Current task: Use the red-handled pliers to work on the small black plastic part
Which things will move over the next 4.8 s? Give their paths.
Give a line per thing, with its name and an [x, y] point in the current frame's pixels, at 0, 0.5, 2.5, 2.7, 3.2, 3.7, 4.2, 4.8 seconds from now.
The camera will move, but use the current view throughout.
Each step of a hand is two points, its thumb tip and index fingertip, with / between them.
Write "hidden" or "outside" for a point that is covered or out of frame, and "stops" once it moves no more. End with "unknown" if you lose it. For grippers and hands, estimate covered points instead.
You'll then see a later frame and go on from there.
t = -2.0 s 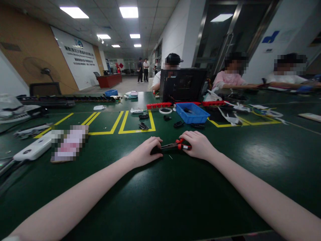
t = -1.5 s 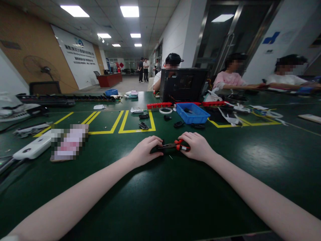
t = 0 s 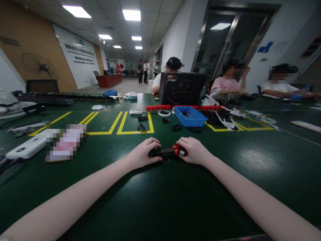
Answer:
left hand: [161, 159]/[162, 148] [159, 153]/[161, 153] [165, 175]/[173, 167] [159, 153]/[165, 150] [156, 153]/[158, 153] [156, 155]/[161, 152] [156, 155]/[161, 152] [156, 155]/[161, 145]
right hand: [179, 153]/[177, 147] [179, 153]/[176, 148] [174, 158]/[177, 149] [173, 158]/[177, 149] [174, 157]/[176, 148] [174, 156]/[176, 147] [175, 153]/[179, 145] [176, 150]/[179, 141]

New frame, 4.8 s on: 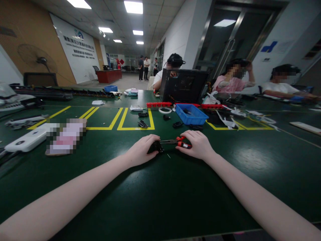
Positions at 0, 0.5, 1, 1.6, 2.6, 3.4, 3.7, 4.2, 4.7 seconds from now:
left hand: [157, 151]/[162, 142] [156, 151]/[160, 148] [157, 150]/[163, 146] stops

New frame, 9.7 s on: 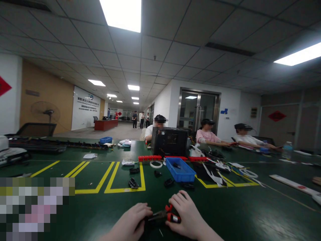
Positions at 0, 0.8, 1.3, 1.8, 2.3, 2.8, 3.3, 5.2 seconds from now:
small black plastic part: [146, 222] [148, 214] [145, 219] [146, 215] [143, 218] [141, 216] [144, 218] [142, 219]
left hand: [141, 225]/[155, 217] [141, 218]/[151, 218] [146, 229]/[147, 222] [145, 224]/[147, 220] [143, 229]/[143, 222] [145, 223]/[142, 221] [145, 219]/[142, 221] unknown

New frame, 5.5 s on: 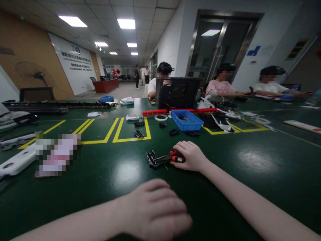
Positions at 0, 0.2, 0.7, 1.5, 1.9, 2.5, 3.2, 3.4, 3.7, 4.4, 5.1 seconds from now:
red-handled pliers: [171, 157] [171, 154] [171, 149] [167, 150] [168, 151] [169, 149] [174, 146] [171, 152] stops
small black plastic part: [152, 159] [152, 161] [152, 165] [154, 165] [154, 165] [153, 162] [151, 159] [151, 160] stops
left hand: [165, 201]/[181, 197] [154, 163]/[158, 154] [155, 167]/[159, 161] [157, 167]/[161, 162] [157, 167]/[160, 162] [156, 165]/[159, 160] [153, 160]/[155, 157] [153, 161]/[154, 157] [153, 164]/[155, 159] [153, 165]/[156, 159] [154, 166]/[154, 161]
right hand: [172, 161]/[174, 150] [172, 159]/[174, 147] [172, 154]/[175, 143] [174, 154]/[170, 148] [173, 154]/[170, 141] [173, 153]/[171, 140] [175, 152]/[179, 141] [174, 157]/[176, 145] [174, 159]/[173, 147] [174, 160]/[175, 148] [179, 155]/[173, 147]

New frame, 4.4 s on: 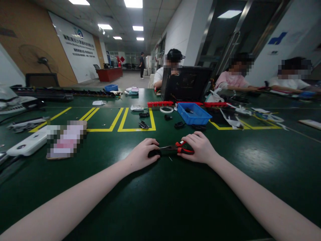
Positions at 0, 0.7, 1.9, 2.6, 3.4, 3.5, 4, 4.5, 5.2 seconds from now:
right hand: [179, 153]/[180, 141] [184, 148]/[179, 140] [183, 149]/[180, 142] stops

